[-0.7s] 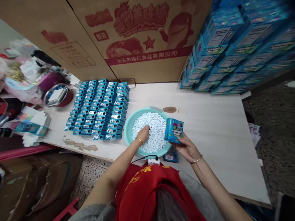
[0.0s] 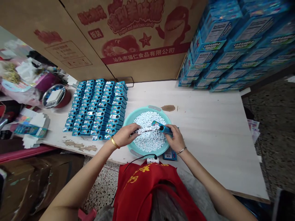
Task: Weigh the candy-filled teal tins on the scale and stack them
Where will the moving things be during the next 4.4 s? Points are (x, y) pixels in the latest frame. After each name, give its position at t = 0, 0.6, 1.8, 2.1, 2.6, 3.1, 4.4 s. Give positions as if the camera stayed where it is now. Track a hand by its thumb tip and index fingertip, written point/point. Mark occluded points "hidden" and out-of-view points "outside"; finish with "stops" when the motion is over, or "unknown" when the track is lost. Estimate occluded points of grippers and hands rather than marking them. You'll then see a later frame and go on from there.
narrow metal scoop: (146, 130) (149, 128) (150, 132) (153, 132) (149, 131) (147, 131) hidden
teal candy tin: (162, 128) (162, 130) (159, 130) (158, 132) (169, 125) stops
left hand: (139, 134)/(141, 131) (140, 131)/(143, 131) (141, 135)/(143, 133) (145, 134)/(147, 135) (145, 136)/(148, 133) (141, 135)/(143, 131) (149, 135)/(151, 131)
right hand: (166, 133)/(165, 127) (165, 136)/(162, 129) (165, 137)/(162, 129) (163, 137)/(161, 130) (169, 132)/(173, 126) stops

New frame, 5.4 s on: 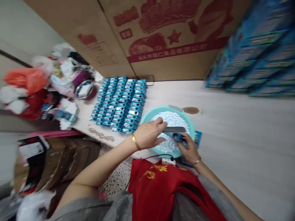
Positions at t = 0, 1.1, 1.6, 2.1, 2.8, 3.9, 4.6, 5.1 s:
narrow metal scoop: (173, 130) (103, 124) (122, 129) (147, 136) hidden (177, 131) (173, 129) (169, 127)
teal candy tin: (178, 138) (100, 126) (112, 126) stops
teal candy tin: (198, 138) (194, 136) (200, 129) (205, 131) (204, 127) (185, 134) (198, 129) (192, 131)
left hand: (165, 140)/(167, 129) (107, 130)/(103, 126) unknown
right hand: (177, 141)/(176, 134) (197, 133)/(199, 132) (199, 130)/(205, 127) (213, 132)/(210, 130) (204, 136)/(206, 130) (185, 140)/(190, 135) (197, 139)/(204, 133) (193, 139)/(196, 133)

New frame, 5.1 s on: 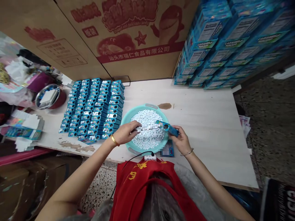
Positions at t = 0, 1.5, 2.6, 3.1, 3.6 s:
narrow metal scoop: (147, 128) (151, 129) (140, 126) (152, 128) (151, 130)
teal candy tin: (167, 128) (175, 127) (174, 127) (174, 127) (161, 129)
right hand: (170, 134)/(172, 128) (173, 133)/(178, 128) (174, 132)/(177, 127) (174, 133)/(179, 128) (164, 136)/(165, 130)

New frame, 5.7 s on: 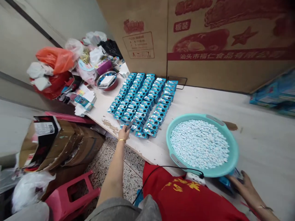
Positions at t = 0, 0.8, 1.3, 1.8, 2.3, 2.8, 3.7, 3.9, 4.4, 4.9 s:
narrow metal scoop: (130, 125) (180, 133) (194, 137) (210, 141) (229, 143) (206, 124) (215, 137) (227, 141) (218, 129) (216, 136)
teal candy tin: (229, 180) (279, 172) (262, 169) (279, 161) (243, 145) (251, 145) (262, 148) (244, 143) (242, 143) (276, 148)
left hand: (129, 129)/(128, 128) (174, 137)/(176, 134) (190, 142)/(195, 141) (197, 144)/(201, 139) (214, 140)/(216, 138) (194, 126)/(196, 125) (204, 140)/(207, 135) (213, 139)/(216, 136) (204, 130)/(207, 129) (195, 146)/(201, 143)
right hand: (223, 170)/(233, 165) (264, 172)/(270, 154) (264, 164)/(252, 159) (266, 163)/(271, 154) (233, 151)/(234, 141) (240, 151)/(244, 141) (249, 152)/(253, 143) (236, 151)/(238, 140) (237, 152)/(237, 140) (261, 152)/(268, 145)

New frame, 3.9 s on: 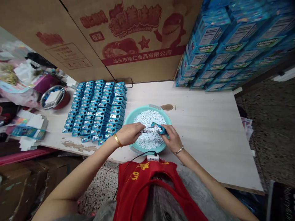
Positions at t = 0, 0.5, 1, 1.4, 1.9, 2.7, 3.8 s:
narrow metal scoop: (151, 130) (147, 122) (148, 128) (149, 132) (152, 132) (155, 133) (150, 121)
teal candy tin: (159, 128) (159, 128) (173, 125) (167, 127) (158, 130) (172, 126) (157, 132)
left hand: (141, 133)/(145, 129) (137, 127)/(141, 125) (148, 138)/(151, 134) (142, 137)/(144, 132) (147, 133)/(148, 133) (148, 139)/(150, 135) (148, 131)/(145, 130)
right hand: (162, 133)/(160, 126) (164, 134)/(161, 126) (172, 129)/(175, 122) (168, 131)/(167, 123) (161, 134)/(158, 126) (171, 130)/(173, 123) (158, 136)/(157, 129)

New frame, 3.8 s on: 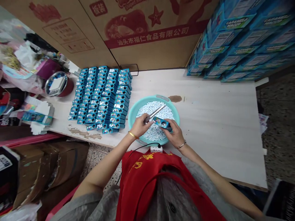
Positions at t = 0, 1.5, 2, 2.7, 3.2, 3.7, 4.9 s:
teal basin of white candies: (154, 121) (154, 121) (154, 121) (151, 123) (204, 125) (221, 126) (154, 126)
narrow metal scoop: (156, 112) (150, 130) (150, 130) (150, 130) (198, 132) (219, 131) (154, 117)
teal candy tin: (162, 123) hidden (95, 151) (92, 131) stops
left hand: (153, 122)/(150, 121) (148, 149)/(147, 128) (97, 155)/(94, 149) (112, 151)/(111, 148) (129, 157)/(127, 152) (149, 154)/(147, 150) (149, 140)/(144, 134)

